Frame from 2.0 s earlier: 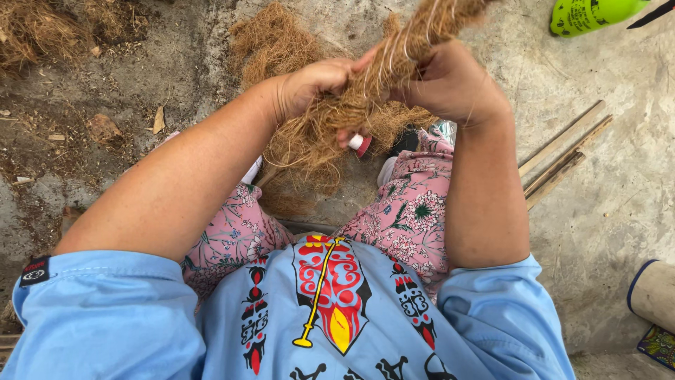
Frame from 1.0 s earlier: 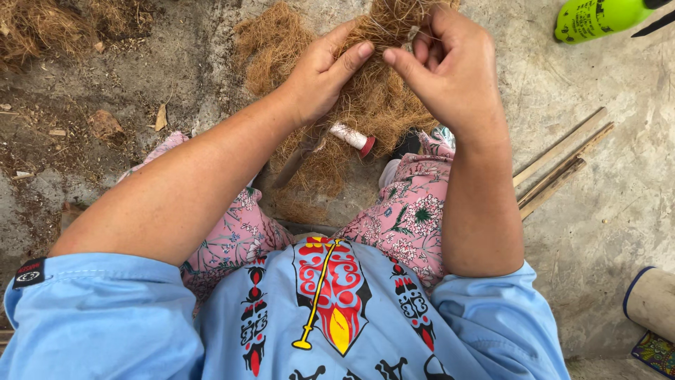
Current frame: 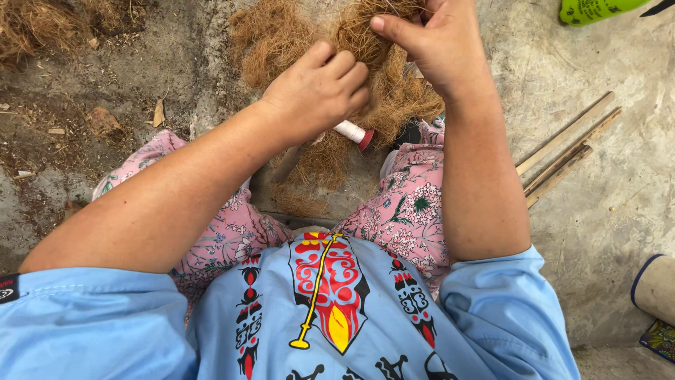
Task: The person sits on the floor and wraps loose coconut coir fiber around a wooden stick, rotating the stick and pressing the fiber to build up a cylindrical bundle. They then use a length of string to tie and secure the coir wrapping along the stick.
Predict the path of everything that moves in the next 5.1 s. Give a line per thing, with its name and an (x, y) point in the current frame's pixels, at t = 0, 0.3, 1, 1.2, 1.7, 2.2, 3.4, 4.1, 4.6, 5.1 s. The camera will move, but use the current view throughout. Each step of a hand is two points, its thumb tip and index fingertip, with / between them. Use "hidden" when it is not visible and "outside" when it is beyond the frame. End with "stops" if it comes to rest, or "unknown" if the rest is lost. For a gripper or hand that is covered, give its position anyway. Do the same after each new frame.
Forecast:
left hand: (348, 104)/(351, 96) (357, 116)/(366, 102) (338, 99)/(331, 81) (329, 96)/(328, 85) (348, 86)/(345, 77) (356, 94)/(351, 87) (360, 70)/(331, 34) (330, 118)/(326, 97) (362, 129)/(353, 107) (354, 106)/(344, 95)
right hand: (379, 27)/(394, 10) (370, 26)/outside (367, 35)/outside (368, 33)/(382, 5) (372, 35)/(385, 5) (371, 36)/(386, 6) (371, 75)/(380, 17) (389, 43)/(391, 21) (393, 13)/(392, 28) (389, 16)/(387, 24)

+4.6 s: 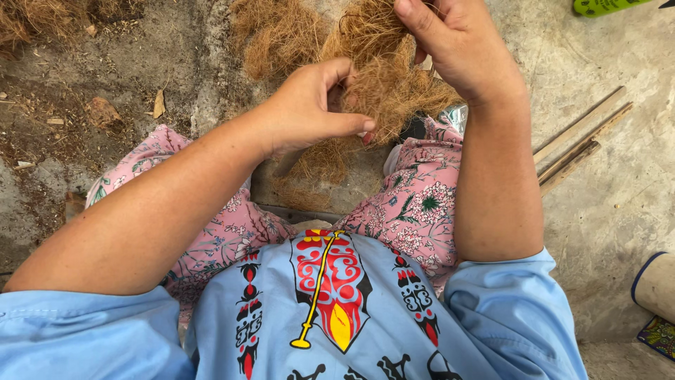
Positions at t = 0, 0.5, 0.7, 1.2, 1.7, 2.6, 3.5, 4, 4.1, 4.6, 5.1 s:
left hand: (367, 124)/(358, 101) (359, 100)/(349, 88) (364, 97)/(348, 85) (366, 57)/(348, 45) (360, 78)/(335, 75) (352, 62)/(339, 51) (343, 106)/(329, 78) (337, 104)/(335, 89) (343, 90)/(335, 73) (368, 73)/(350, 44) (366, 57)/(346, 51)
right hand: (402, 3)/(400, 19) (398, 6)/(395, 14) (398, 13)/(392, 9) (376, 62)/(391, 13) (397, 45)/outside (394, 44)/(399, 10) (383, 42)/outside (403, 49)/outside (399, 48)/outside (376, 52)/(377, 6) (378, 66)/(377, 8)

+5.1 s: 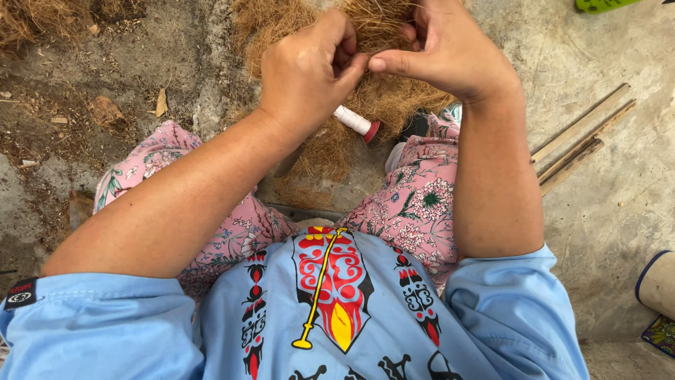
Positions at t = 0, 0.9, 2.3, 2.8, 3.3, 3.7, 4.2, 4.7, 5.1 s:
coir-wrapped wooden stick: (371, 34) (360, 35) (355, 41) (347, 37) (351, 43) (354, 45) (348, 48) (340, 47) (339, 48)
left hand: (367, 54)/(347, 47) (381, 73)/(376, 2) (358, 66)/(364, 18) (361, 58)/(344, 1) (360, 88)/outside (311, 111)/(297, 79) (340, 88)/(330, 74) (336, 74)/(309, 43) (335, 86)/(320, 56)
right hand: (379, 63)/(378, 4) (364, 57)/outside (393, 44)/(394, 12) (360, 58)/(373, 25) (356, 49)/(358, 4) (365, 35)/outside (360, 37)/outside (354, 38)/outside (352, 38)/(361, 5)

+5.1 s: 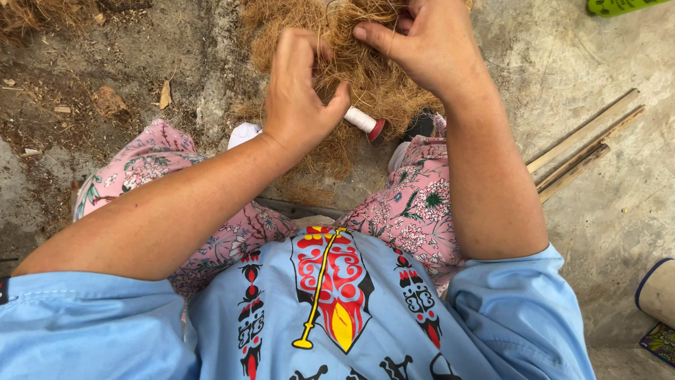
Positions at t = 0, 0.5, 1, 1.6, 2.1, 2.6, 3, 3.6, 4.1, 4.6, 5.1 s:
coir-wrapped wooden stick: (346, 44) (349, 35) (350, 37) (349, 33) (357, 45) (358, 56) (356, 57) (353, 55) (347, 45) (351, 45) (345, 42)
length of white string: hidden hidden hidden (366, 18) (375, 21) (392, 24) (387, 28) (377, 24) (371, 21) (374, 15) (368, 20)
left hand: (341, 83)/(326, 52) (344, 76)/(353, 72) (357, 74)/(338, 66) (362, 63)/outside (375, 80)/(382, 41) (376, 96)/(386, 57) (376, 96)/(378, 61) (374, 85)/(380, 70) (353, 48)/(364, 53) (325, 21)/(357, 64) (317, 9)/(348, 48)
right hand: (360, 35)/(370, 1) (357, 33)/(366, 7) (355, 34)/(368, 16) (342, 46)/outside (353, 59)/(360, 10) (365, 77)/(362, 43) (366, 64)/(366, 15) (367, 59)/(369, 6) (360, 51)/(365, 17) (363, 73)/(419, 61) (376, 47)/(409, 74)

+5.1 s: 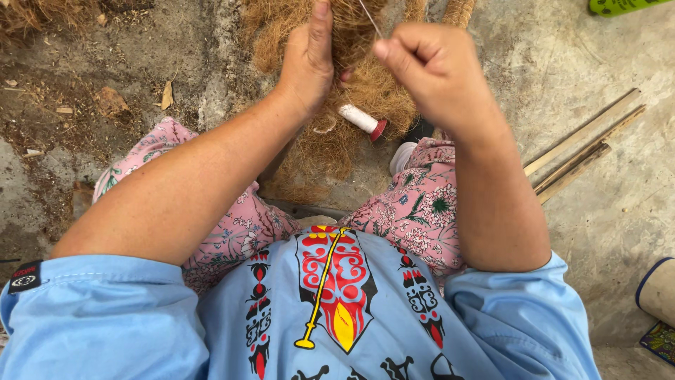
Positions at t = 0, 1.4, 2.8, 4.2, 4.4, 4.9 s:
coir-wrapped wooden stick: (348, 42) (344, 67) (360, 55) (347, 34) (334, 32) (346, 42)
length of white string: (371, 21) outside (386, 14) (404, 11) (386, 11) (394, 23)
left hand: (320, 10)/(350, 48) (332, 11)/(381, 38) (355, 27)/(378, 29) (365, 31)/(368, 4) (351, 19)/outside (372, 38)/(377, 18)
right hand: (379, 48)/(412, 75) (357, 61)/(359, 23) (393, 35)/(413, 28) (429, 5)/outside (415, 18)/(419, 3) (392, 33)/(406, 42)

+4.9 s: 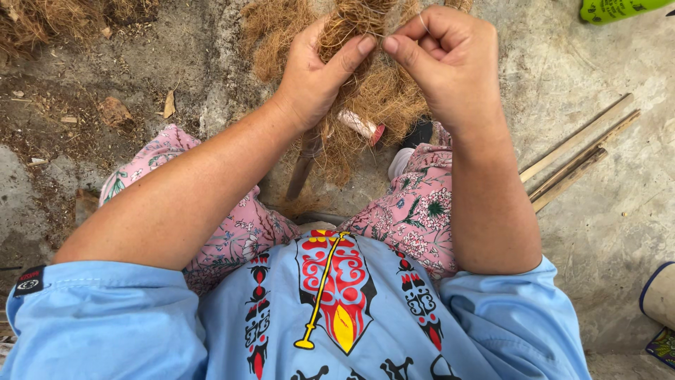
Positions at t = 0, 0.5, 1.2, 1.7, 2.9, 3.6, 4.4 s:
coir-wrapped wooden stick: (343, 51) (346, 49) (347, 45) (354, 42) (363, 55) (371, 65) (351, 49)
length of white string: (388, 32) (392, 34) (375, 35) (368, 36) (380, 29) (391, 26) (412, 34)
left hand: (368, 47)/(372, 28) (369, 44)/(377, 19) (373, 47)/(369, 11) (359, 53)/(346, 7) (371, 79)/(355, 26) (384, 78)/(386, 43) (369, 51)/(358, 34)
right hand: (387, 42)/(400, 50) (396, 39)/(409, 48) (389, 52)/(395, 45) (364, 57)/(374, 47) (361, 58)/(405, 55) (402, 70)/(429, 45) (449, 72)/(451, 74)

